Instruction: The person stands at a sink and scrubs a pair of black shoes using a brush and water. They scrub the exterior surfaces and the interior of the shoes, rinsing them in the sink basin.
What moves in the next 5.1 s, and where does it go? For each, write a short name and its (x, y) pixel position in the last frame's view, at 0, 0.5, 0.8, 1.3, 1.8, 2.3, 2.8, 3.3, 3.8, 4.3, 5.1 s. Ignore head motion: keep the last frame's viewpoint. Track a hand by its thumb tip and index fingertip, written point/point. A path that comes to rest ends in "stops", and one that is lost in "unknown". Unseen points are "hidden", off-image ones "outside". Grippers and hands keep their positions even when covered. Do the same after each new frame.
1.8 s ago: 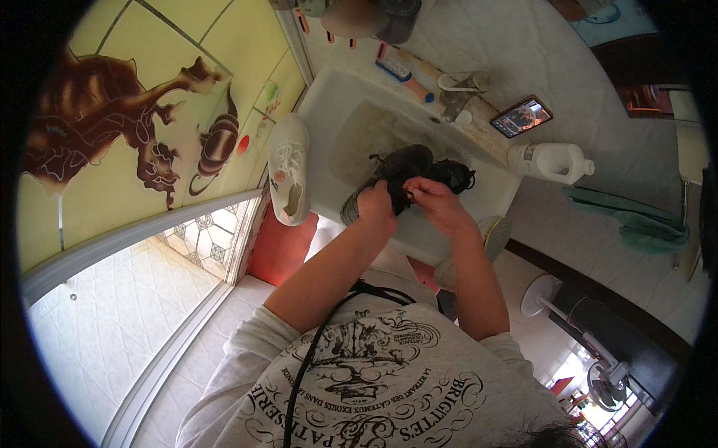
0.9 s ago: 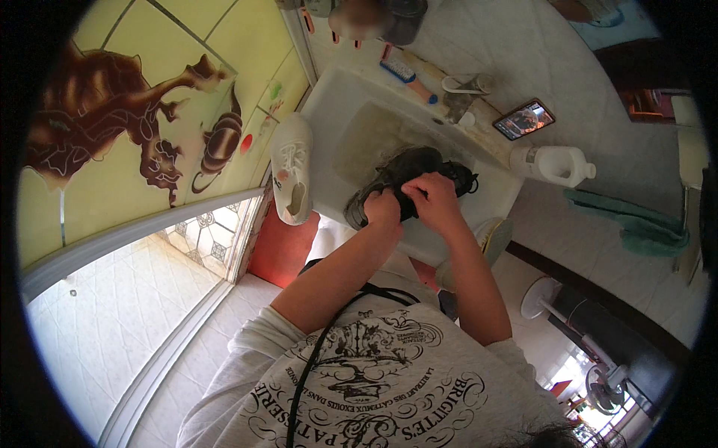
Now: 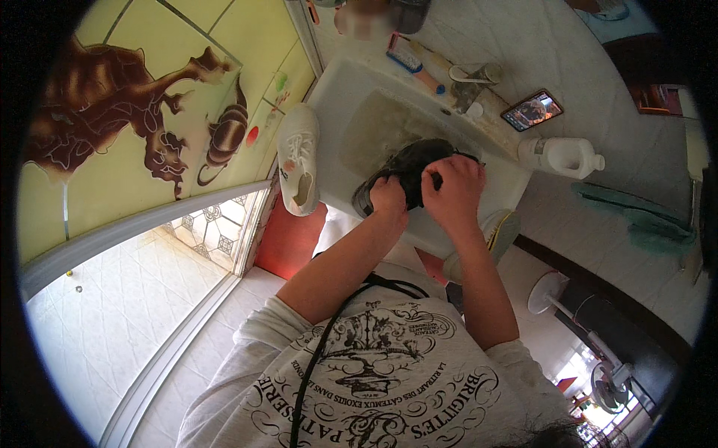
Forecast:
black shoelace: (426, 181) (415, 185) (431, 200) (447, 216) (462, 213) (419, 167) (408, 172) (411, 166) (414, 159) (430, 153) (444, 141)
left hand: (393, 174)/(400, 172) (396, 179)/(400, 176) (391, 173)/(396, 172) (392, 171)/(399, 170) (388, 166)/(393, 164) (399, 168)/(398, 165) (400, 175)/(398, 168) (403, 178)/(400, 169) stops
right hand: (427, 179)/(431, 168) (422, 193)/(419, 187) (447, 216)/(446, 211) (471, 243)/(471, 236) (492, 238)/(492, 231) (427, 166)/(425, 161) (412, 173)/(415, 169) (410, 168)/(418, 169) (416, 163)/(417, 159) (438, 146)/(435, 146) (449, 141)/(446, 135)

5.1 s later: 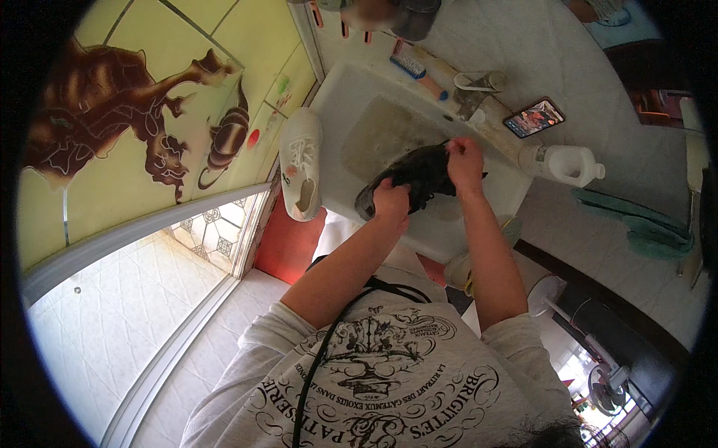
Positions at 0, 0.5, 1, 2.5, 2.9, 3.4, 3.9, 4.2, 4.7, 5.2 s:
black shoelace: (444, 147) (413, 160) (429, 138) (459, 125) (455, 150) (420, 212) (428, 198) (424, 193) (437, 198) (426, 201)
right hand: (449, 147)/(447, 141) (428, 156)/(404, 142) (437, 134)/(437, 135) (475, 124)/(472, 122) (455, 165)/(458, 161) (430, 198)/(429, 200) (433, 188)/(430, 197) (428, 192)/(428, 197) (445, 187)/(444, 191) (432, 196)/(435, 202)

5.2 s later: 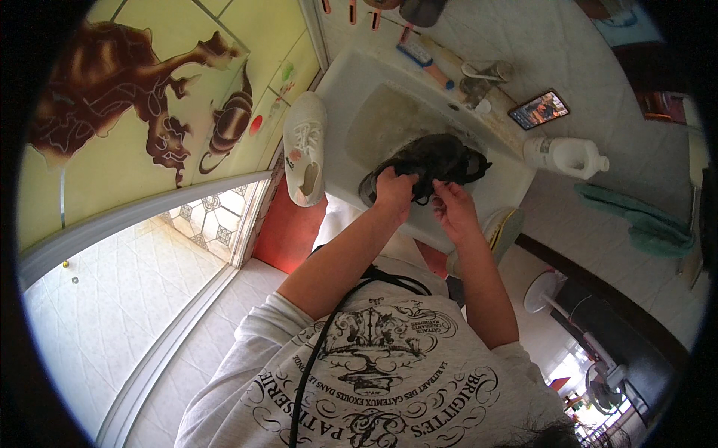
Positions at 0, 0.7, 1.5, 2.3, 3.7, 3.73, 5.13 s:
black shoelace: (431, 188) (440, 180) (443, 141) (445, 175) (468, 182) (468, 179) (465, 187)
right hand: (437, 184)/(440, 190) (449, 179)/(445, 185) (443, 146)/(441, 136) (450, 172)/(449, 185) (493, 172)/(486, 176) (494, 172)/(488, 174) (475, 195)/(474, 188)

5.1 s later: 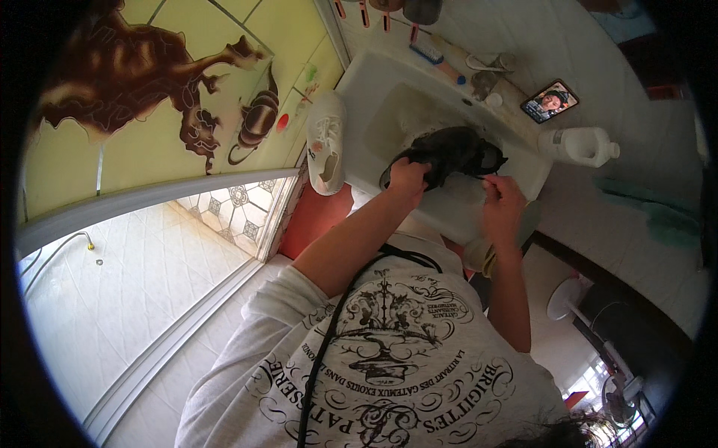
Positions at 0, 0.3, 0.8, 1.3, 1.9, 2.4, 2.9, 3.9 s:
black shoelace: (478, 176) (478, 165) (451, 166) (444, 151) (441, 155) (452, 149) (460, 136) (444, 140)
right hand: (488, 184)/(487, 177) (483, 169)/(480, 163) (454, 167)/(452, 163) (448, 154)/(448, 148) (441, 151)/(447, 152) (454, 142)/(455, 142) (462, 130)/(459, 130) (460, 134)/(450, 128)

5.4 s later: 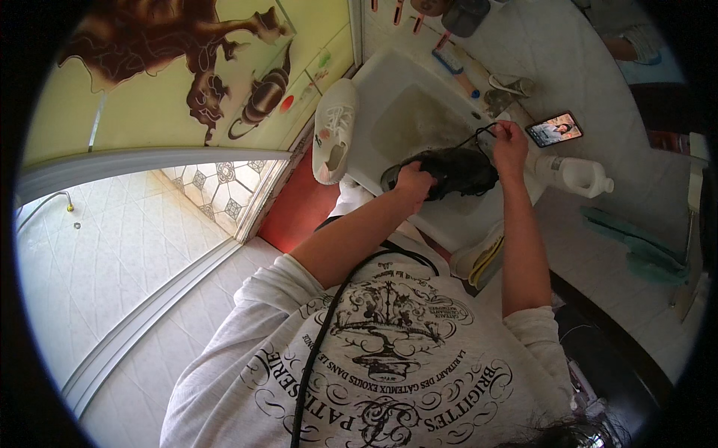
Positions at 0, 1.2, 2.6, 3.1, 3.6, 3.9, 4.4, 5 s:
black shoelace: (480, 133) (477, 141) (490, 178) (477, 155) (449, 184) (454, 185) (450, 182) (465, 190)
right hand: (497, 127)/(495, 122) (492, 153)/(493, 148) (490, 178)/(495, 174) (475, 155)/(477, 155) (451, 185)/(455, 183) (458, 185)/(457, 184) (453, 183)/(454, 188) (481, 183)/(478, 181)

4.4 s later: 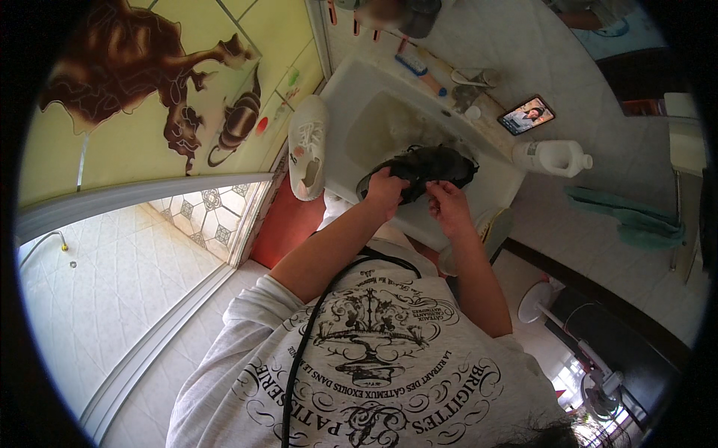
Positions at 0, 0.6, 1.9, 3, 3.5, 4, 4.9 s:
black shoelace: (427, 183) (444, 189) (431, 179) (435, 175) (438, 193) (435, 204) (434, 203)
right hand: (431, 183)/(433, 188) (460, 179)/(456, 178) (435, 190)/(434, 178) (439, 186)/(435, 173) (437, 197)/(443, 192) (439, 178)/(443, 174) (431, 157)/(437, 149)

